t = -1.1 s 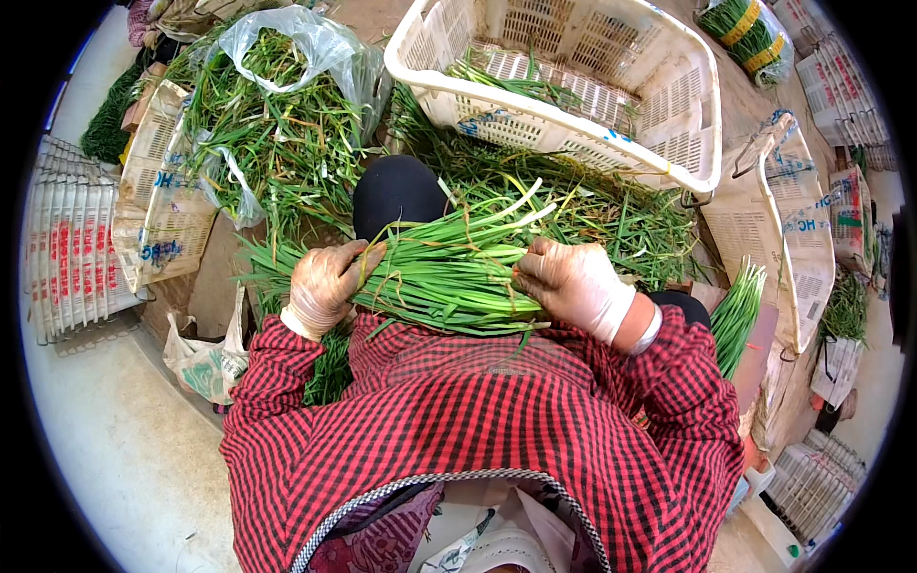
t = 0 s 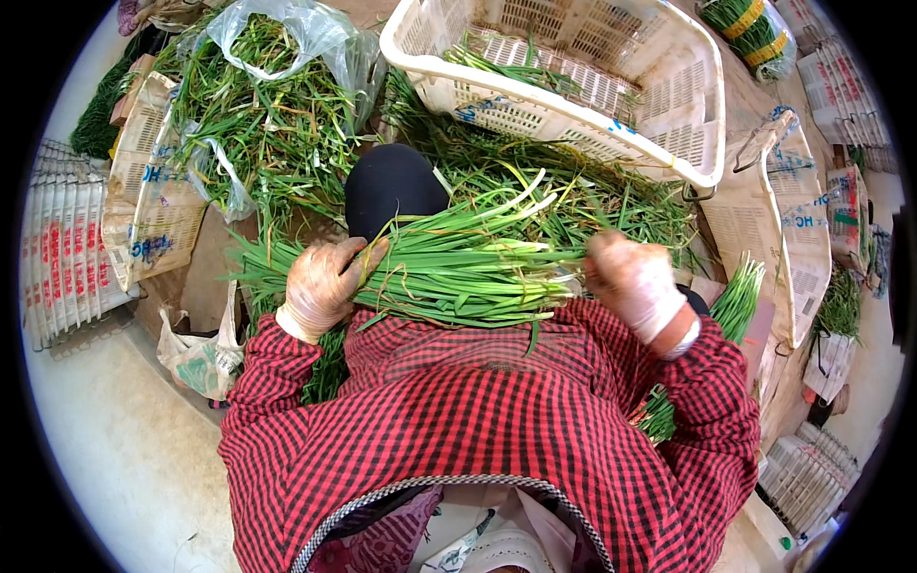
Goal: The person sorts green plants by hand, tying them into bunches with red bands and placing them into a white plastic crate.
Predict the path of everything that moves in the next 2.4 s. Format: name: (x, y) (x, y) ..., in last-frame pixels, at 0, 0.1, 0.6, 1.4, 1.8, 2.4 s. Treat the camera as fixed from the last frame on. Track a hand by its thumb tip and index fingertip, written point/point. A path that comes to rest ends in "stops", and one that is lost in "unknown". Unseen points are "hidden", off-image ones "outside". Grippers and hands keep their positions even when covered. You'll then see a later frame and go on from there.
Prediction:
bunch of green chives: (434, 268) (436, 267) (426, 260) (435, 253) (464, 232) (465, 245)
left hand: (351, 274)/(387, 240) (350, 274)/(385, 241) (342, 270)/(377, 233) (342, 275)/(361, 224) (382, 287)/(386, 236) (383, 289)/(393, 243)
right hand: (594, 270)/(596, 255) (649, 244)/(654, 239) (474, 252)/(480, 245) (563, 248)/(556, 232) (732, 215)/(735, 208) (552, 253)/(557, 248)

